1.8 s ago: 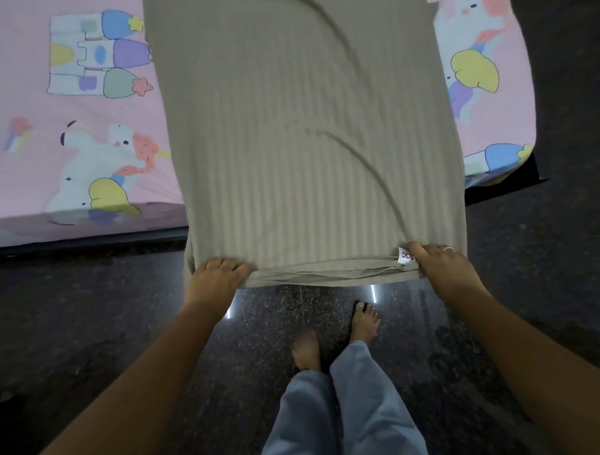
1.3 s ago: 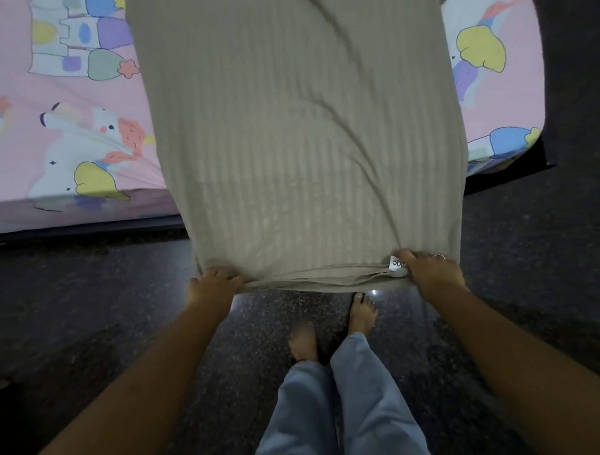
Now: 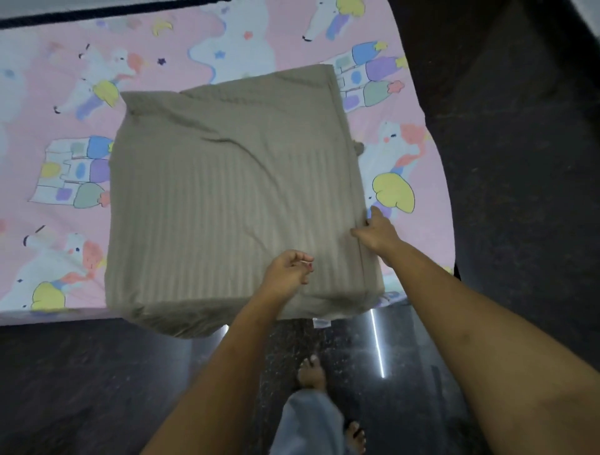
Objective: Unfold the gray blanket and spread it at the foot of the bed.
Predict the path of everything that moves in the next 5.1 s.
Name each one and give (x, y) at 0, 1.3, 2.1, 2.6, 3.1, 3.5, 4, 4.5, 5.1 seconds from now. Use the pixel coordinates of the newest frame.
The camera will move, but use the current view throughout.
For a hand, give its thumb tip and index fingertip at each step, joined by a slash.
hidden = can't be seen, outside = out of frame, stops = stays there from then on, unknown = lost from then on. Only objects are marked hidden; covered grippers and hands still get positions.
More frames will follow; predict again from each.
gray striped blanket: (239, 192) (275, 97) (270, 121) (272, 28) (296, 24) (293, 26) (288, 9) (285, 13) outside
left hand: (306, 265)/(312, 261) (286, 144)/(282, 138) (332, 86)/(299, 68) (330, 70)/(319, 69) (322, 19)/(329, 46) (318, 5)/(320, 23) outside outside/(340, 2) outside
right hand: (353, 230)/(369, 211) outside (313, 69)/(311, 41) outside outside outside outside outside outside

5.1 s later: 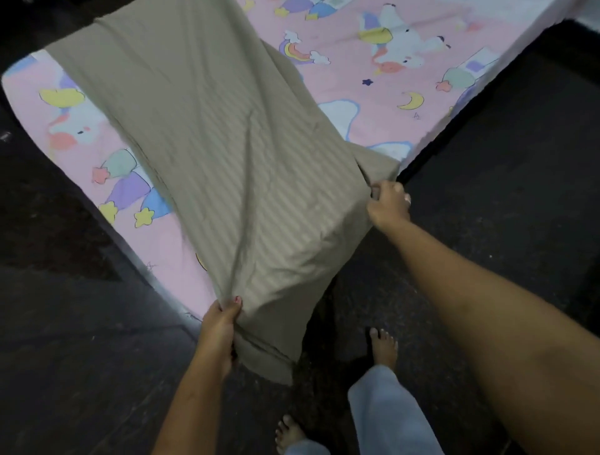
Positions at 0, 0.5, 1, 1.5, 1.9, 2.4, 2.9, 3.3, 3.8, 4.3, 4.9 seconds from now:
gray striped blanket: (230, 155) (246, 150) (283, 114) (279, 109) (261, 130) (187, 127) (182, 84) (167, 61) (153, 50) (110, 21) (137, 83)
left hand: (242, 297)/(243, 294) (244, 245)/(227, 262) (315, 233)/(279, 208) (315, 216)/(286, 205) (226, 262)/(204, 256) (45, 344)/(42, 336) (55, 226)/(55, 219) (38, 126)/(41, 121) (44, 42)/(71, 65) (38, 20)/(55, 32) (6, 70)/(5, 76)
right hand: (372, 198)/(373, 184) (365, 151)/(372, 144) (456, 136)/(455, 140) (438, 126)/(440, 121) (263, 231)/(261, 206) (181, 231)/(175, 207) (156, 163)/(160, 152) (113, 108)/(115, 102) (82, 96)/(82, 84) (51, 51)/(49, 47) (1, 91)/outside

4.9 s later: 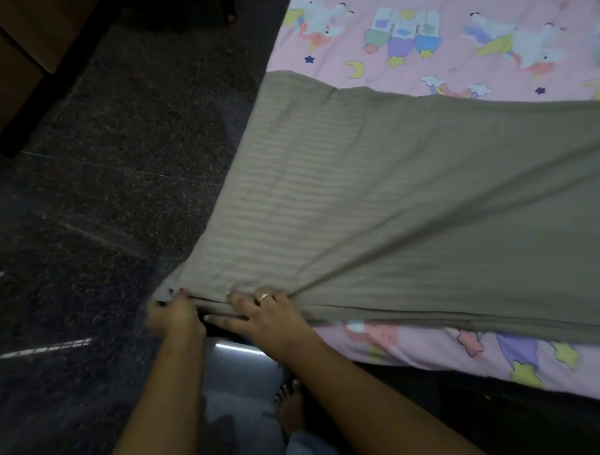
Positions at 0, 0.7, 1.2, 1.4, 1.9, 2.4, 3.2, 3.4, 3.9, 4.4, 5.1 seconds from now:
gray striped blanket: (431, 211) (451, 217) (512, 221) (535, 227) (568, 239) (560, 244) (538, 243) (507, 242) (471, 238) (408, 222) (388, 188)
left hand: (183, 289)/(168, 297) (475, 337)/(472, 306) (579, 332)/(581, 308) outside outside outside (584, 352)/(534, 300) (506, 355)/(462, 300) (244, 341)/(238, 312) (222, 245)/(222, 234) (274, 96)/(269, 81)
right hand: (249, 322)/(215, 315) (579, 334)/(565, 317) outside outside outside outside outside/(584, 319) (584, 338)/(586, 313) (266, 355)/(265, 309) (301, 240)/(326, 229) (331, 161)/(356, 158)

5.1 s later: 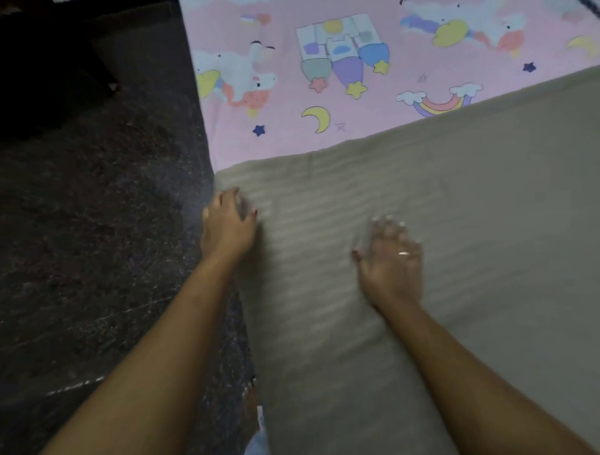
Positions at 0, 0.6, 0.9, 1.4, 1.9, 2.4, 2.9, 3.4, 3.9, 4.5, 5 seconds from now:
gray striped blanket: (459, 272) (390, 258) (381, 253) (395, 260) (414, 257) (406, 258) (405, 293) (450, 310) (482, 329) (517, 331) (501, 321)
left hand: (252, 207)/(233, 188) (223, 162)/(209, 176) (181, 163)/(177, 163) (263, 211)/(249, 183) (261, 194)/(242, 172) (232, 207)/(225, 188) (215, 270)/(243, 258) (270, 412)/(265, 393) (268, 435)/(253, 405) outside/(350, 434) (363, 447)/(340, 399)
right hand: (358, 252)/(378, 228) (319, 182)/(343, 164) (188, 208)/(193, 182) (303, 186)/(322, 166) (364, 160)/(380, 139) (240, 218)/(241, 196) (249, 281)/(242, 251) outside (326, 402)/(328, 349) (556, 421)/(583, 393) (501, 365)/(507, 331)

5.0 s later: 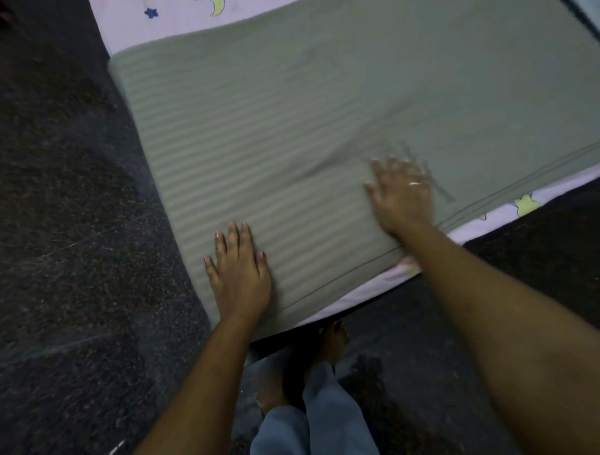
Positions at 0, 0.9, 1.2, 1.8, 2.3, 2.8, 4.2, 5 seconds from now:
gray striped blanket: (356, 136) (364, 117) (383, 114) (384, 110) (379, 92) (390, 85) (421, 84) (405, 83)
left hand: (258, 249)/(238, 221) (345, 183)/(319, 161) (385, 179)/(366, 156) (454, 173)/(424, 155) (456, 161)/(445, 133) (462, 128)/(455, 98) (489, 57)/(476, 28) (435, 24)/(419, 3)
right hand: (369, 184)/(378, 163) (507, 111)/(522, 100) (380, 168)/(371, 159) (445, 150)/(438, 136) (542, 112)/(548, 102) outside (556, 18)/(569, 1) (448, 16)/(434, 6)

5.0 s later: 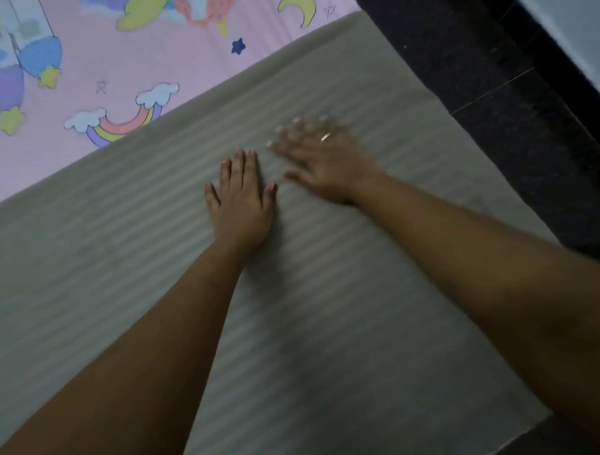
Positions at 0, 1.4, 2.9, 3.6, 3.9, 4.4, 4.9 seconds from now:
gray striped blanket: (234, 272) (242, 269) (217, 307) (164, 347) (160, 335) (174, 312) (220, 277)
left hand: (271, 180)/(247, 147) (271, 180)/(251, 150) (223, 292)/(216, 256) outside outside (66, 266)/(21, 256) (257, 168)/(226, 140)
right hand: (287, 170)/(276, 142) (345, 136)/(345, 102) (491, 252)/(514, 223) (15, 387)/(14, 355) (106, 219)/(98, 187) (109, 222)/(98, 189) (266, 111)/(263, 81)

